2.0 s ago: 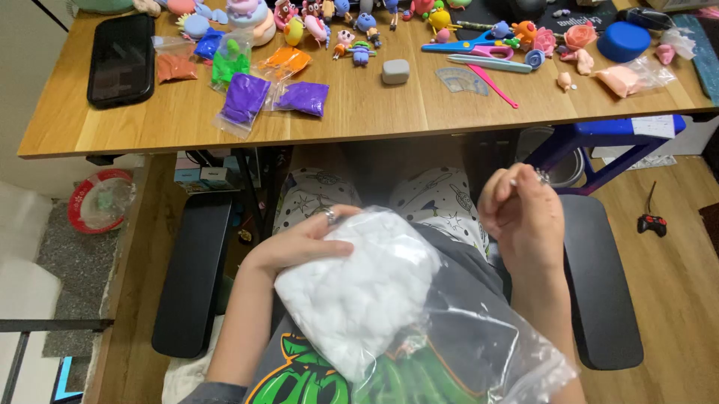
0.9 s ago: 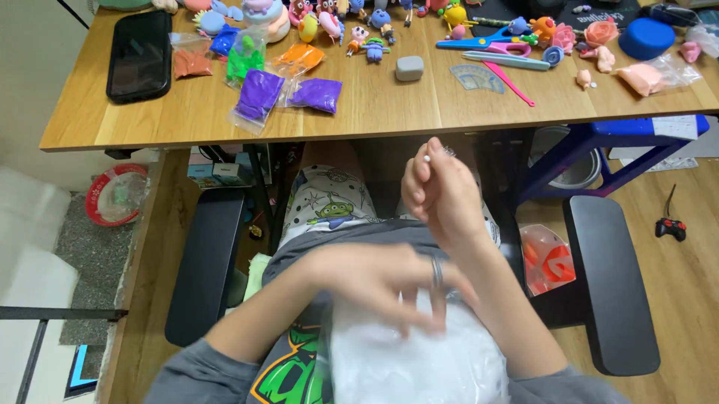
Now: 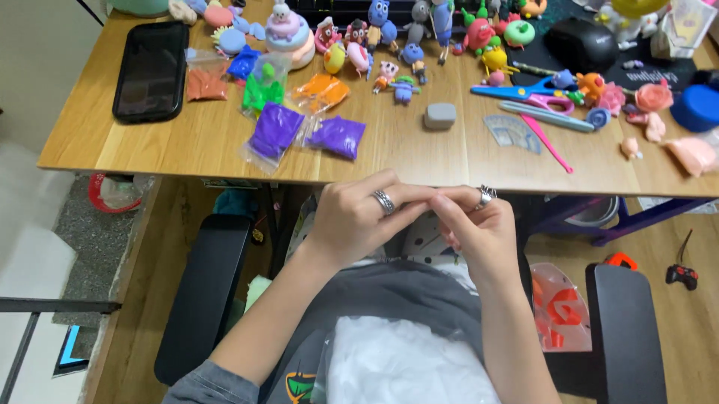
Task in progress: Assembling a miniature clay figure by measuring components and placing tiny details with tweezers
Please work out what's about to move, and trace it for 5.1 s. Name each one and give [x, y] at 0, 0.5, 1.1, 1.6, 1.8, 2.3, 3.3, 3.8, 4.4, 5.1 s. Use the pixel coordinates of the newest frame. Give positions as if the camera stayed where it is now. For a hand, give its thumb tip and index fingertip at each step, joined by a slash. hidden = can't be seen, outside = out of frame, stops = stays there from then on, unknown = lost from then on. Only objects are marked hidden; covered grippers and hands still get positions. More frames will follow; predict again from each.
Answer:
tiny white clay ball: [434, 199] [445, 147] [445, 134] [443, 133] [443, 132] [443, 135] [469, 127] [477, 125] [474, 126] [465, 133]
bag of purple clay: [336, 136] [336, 136] [336, 136] [336, 136] [336, 136] [336, 136] [336, 136] [336, 136] [332, 137] [297, 136]
left hand: [425, 197]/[432, 193] [436, 131]/[437, 131] [438, 117]/[439, 116] [435, 112]/[433, 113] [439, 110]/[434, 113] [438, 111]/[436, 113] [437, 108]/[436, 101] [348, 126]/[343, 122] [382, 158]/[372, 159] [361, 153]/[355, 147]
right hand: [435, 199]/[430, 198] [447, 158]/[445, 150] [449, 153]/[450, 147] [445, 150]/[445, 145] [443, 150]/[444, 147] [443, 153]/[447, 152] [472, 131]/[473, 126] [480, 125]/[475, 124] [479, 126]/[472, 129] [470, 130]/[475, 137]

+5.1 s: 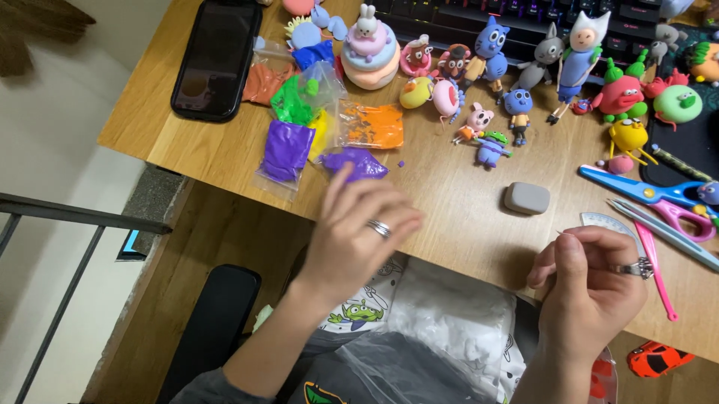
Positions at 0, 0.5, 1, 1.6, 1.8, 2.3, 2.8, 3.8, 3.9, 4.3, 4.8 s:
tiny white clay ball: [559, 232] [584, 235] hidden hidden hidden hidden hidden hidden hidden hidden hidden
left hand: [422, 227]/[417, 215] [501, 219]/[525, 206] [500, 217]/[506, 215] [492, 207]/[504, 203] [488, 202]/[506, 196] [485, 204]/[502, 198] [485, 200]/[498, 197] [483, 196]/[507, 183] [481, 194]/[506, 182] [470, 193]/[496, 188] [479, 200]/[501, 192]
right hand: [568, 232]/[571, 242] [595, 237]/[578, 236] [635, 240]/[603, 254] [656, 249]/[596, 273] [642, 235]/[607, 258] [602, 233]/[593, 242] [608, 228]/[608, 221] [578, 219]/[612, 204] [572, 216]/[612, 201] [554, 224]/[594, 215] [560, 231]/[592, 224]

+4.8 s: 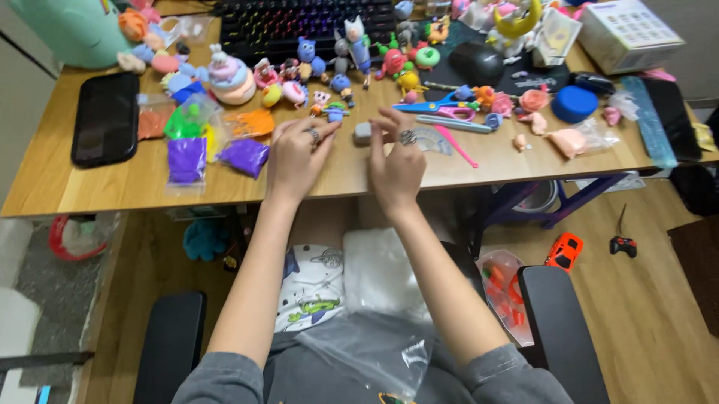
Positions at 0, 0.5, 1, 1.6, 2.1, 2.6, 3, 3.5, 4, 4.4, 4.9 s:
left hand: [333, 137]/[341, 125] [327, 132]/[340, 122] [328, 131]/[341, 123] [337, 137]/[344, 126] [329, 136]/[336, 127] [324, 129]/[329, 119] [319, 127]/[330, 117] [316, 125]/[332, 116] [326, 134]/[332, 121] [329, 130]/[333, 115] [322, 140]/[330, 129]
right hand: [374, 126]/[381, 110] [370, 127]/[381, 115] [371, 126]/[381, 118] [377, 127]/[393, 119] [378, 134]/[383, 132] [376, 135]/[379, 128] [393, 132]/[396, 127] [389, 128]/[397, 127] [378, 121]/[384, 117] [398, 127]/[404, 116] [405, 117]/[412, 111]

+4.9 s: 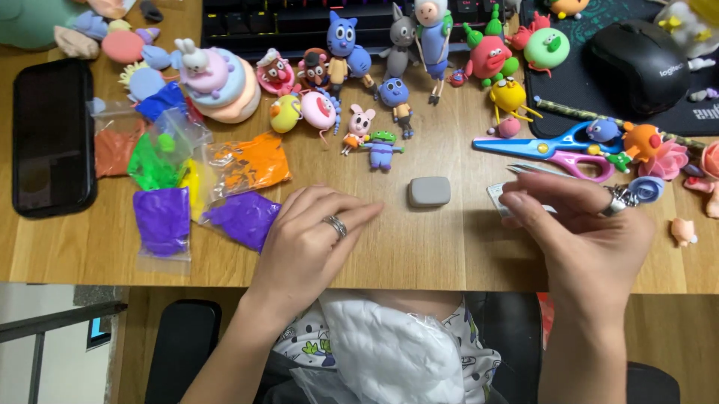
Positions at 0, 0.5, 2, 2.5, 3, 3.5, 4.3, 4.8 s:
tiny white clay ball: hidden hidden hidden hidden [508, 188] [467, 172] [465, 164] [472, 172]
left hand: [367, 221]/[381, 207] [373, 226]/[388, 210] [356, 202]/[370, 176] [340, 138]/[359, 112] [353, 143]/[372, 129] [363, 150]/[379, 135] [364, 157]/[381, 141] [365, 160]/[383, 147]
right hand: [510, 194]/[523, 183] [495, 172]/[504, 177] [488, 108]/[486, 122] [502, 98]/[513, 94] [518, 185]/[517, 175] [474, 162]/[491, 160] [468, 164]/[470, 151] [524, 165]/[516, 141]

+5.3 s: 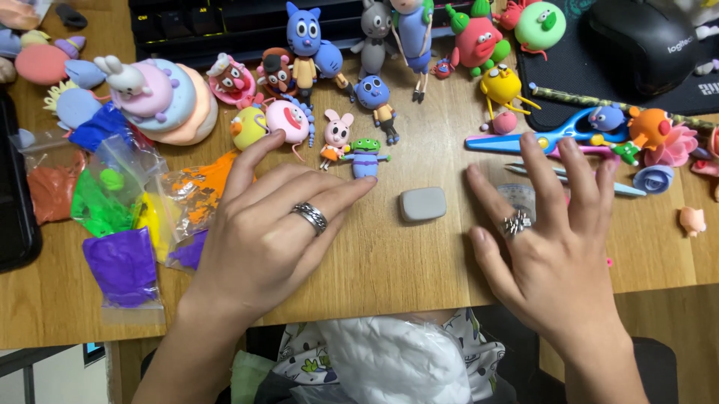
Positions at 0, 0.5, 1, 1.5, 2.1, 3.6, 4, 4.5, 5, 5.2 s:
gray rounded block: [422, 204] [422, 204] [422, 204] [422, 204] [422, 204] [341, 219] [338, 225] [334, 231] stops
left hand: [349, 195]/[368, 180] [350, 200]/[372, 175] [349, 197]/[370, 168] [354, 200]/[359, 183] [354, 202]/[372, 174] [354, 241]/[338, 170] [399, 282]/[391, 228] unknown
right hand: [472, 230]/[466, 174] [451, 242]/[450, 181] [470, 238]/[479, 176] [454, 243]/[458, 184] [529, 254]/[530, 243] [509, 216]/[510, 228] [496, 219]/[509, 232] [488, 224]/[502, 235] [504, 221]/[515, 231] [501, 223]/[500, 223]

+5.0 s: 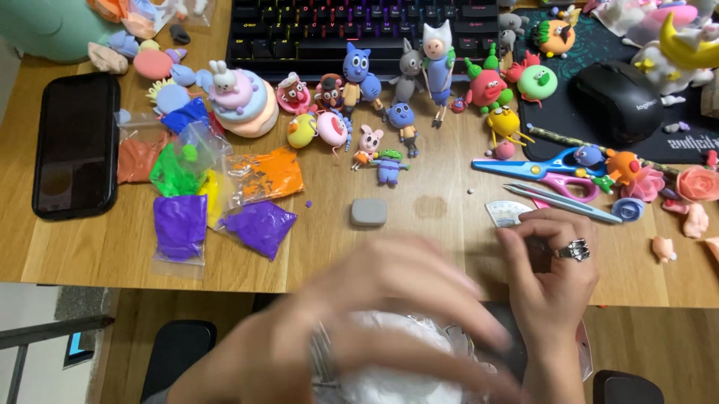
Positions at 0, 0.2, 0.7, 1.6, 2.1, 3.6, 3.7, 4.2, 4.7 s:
left hand: [417, 381]/[510, 366] [332, 265]/[366, 223] [324, 197]/[340, 180] [323, 196]/[338, 183] [328, 199]/[342, 187] [321, 198]/[335, 190] stops
right hand: [509, 226]/[517, 235] [506, 225]/[505, 224] [449, 213]/[463, 210] [441, 289]/[460, 221] [434, 294]/[450, 223] [436, 286]/[450, 222] [447, 282]/[462, 221] [439, 279]/[447, 224] [444, 274]/[451, 224]

